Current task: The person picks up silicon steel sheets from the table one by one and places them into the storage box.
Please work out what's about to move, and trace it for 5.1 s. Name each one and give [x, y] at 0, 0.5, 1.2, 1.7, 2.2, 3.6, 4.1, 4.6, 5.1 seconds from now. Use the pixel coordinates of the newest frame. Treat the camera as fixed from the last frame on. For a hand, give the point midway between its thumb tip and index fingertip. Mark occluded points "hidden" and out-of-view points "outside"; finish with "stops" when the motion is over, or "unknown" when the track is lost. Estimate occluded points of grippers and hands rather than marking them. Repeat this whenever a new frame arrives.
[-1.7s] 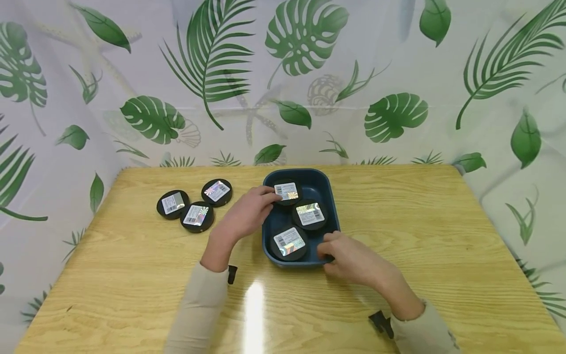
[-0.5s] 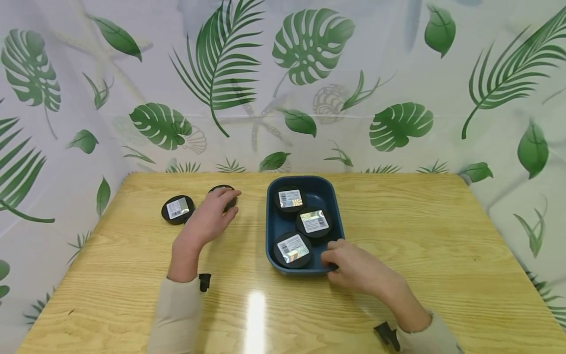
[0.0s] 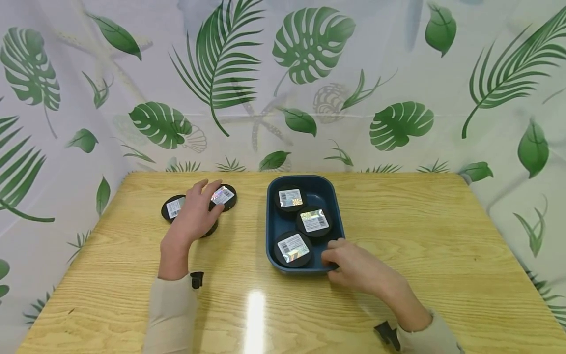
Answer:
left hand: [236, 192] [221, 193] [226, 202] [225, 209] unknown

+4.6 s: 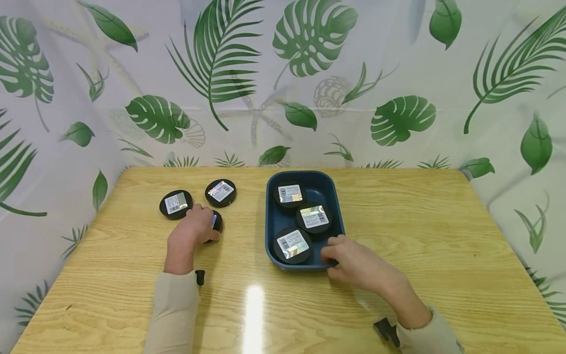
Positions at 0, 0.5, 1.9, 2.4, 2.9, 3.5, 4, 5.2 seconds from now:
black round disc with label: [207, 223] [211, 226] [228, 234] [235, 232] [244, 229] [254, 226] [266, 229] [293, 244]
left hand: [229, 224] [234, 229] [247, 237] [253, 234] [261, 225] [271, 221] [283, 221] [308, 234]

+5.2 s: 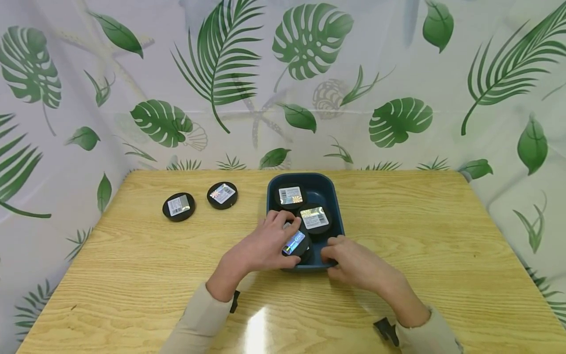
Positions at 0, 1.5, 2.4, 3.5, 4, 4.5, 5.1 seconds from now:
left hand: [308, 233] [309, 232] [309, 233] [303, 221] [288, 209] [251, 192] [224, 191]

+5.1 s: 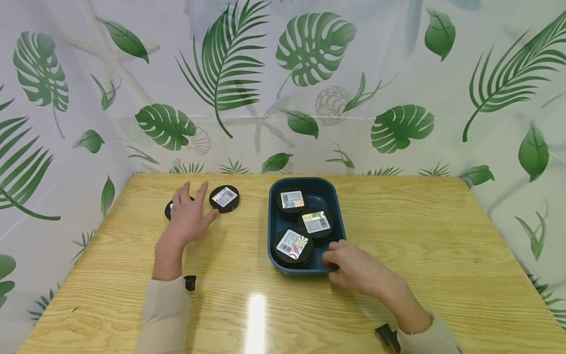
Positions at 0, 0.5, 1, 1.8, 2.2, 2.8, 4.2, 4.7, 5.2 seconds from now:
left hand: [226, 195] [212, 196] [208, 200] [211, 200] [211, 207] [211, 209] [208, 213] stops

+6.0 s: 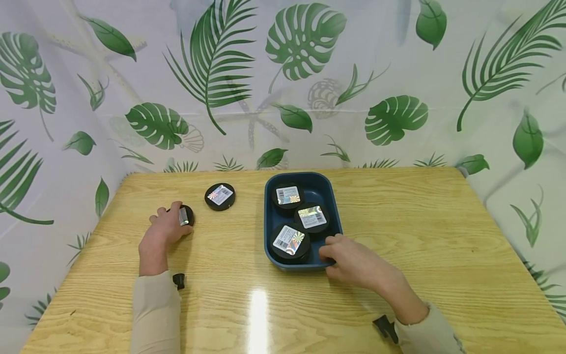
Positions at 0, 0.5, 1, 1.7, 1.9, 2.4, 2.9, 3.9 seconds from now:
black round disc with label: [180, 216] [183, 219] [185, 219] [202, 205] [211, 202] [234, 199] [251, 201] [283, 191]
left hand: [203, 213] [205, 213] [208, 212] [221, 201] [230, 199] [253, 200] [268, 200] [297, 192]

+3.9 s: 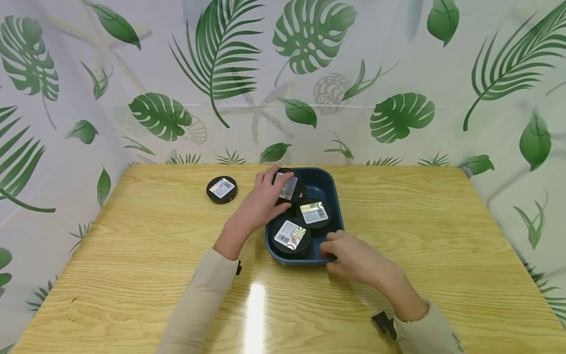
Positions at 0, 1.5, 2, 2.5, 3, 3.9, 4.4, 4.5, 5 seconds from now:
left hand: [300, 188] [306, 190] [305, 191] [294, 188] [283, 184] [247, 186] [242, 190] stops

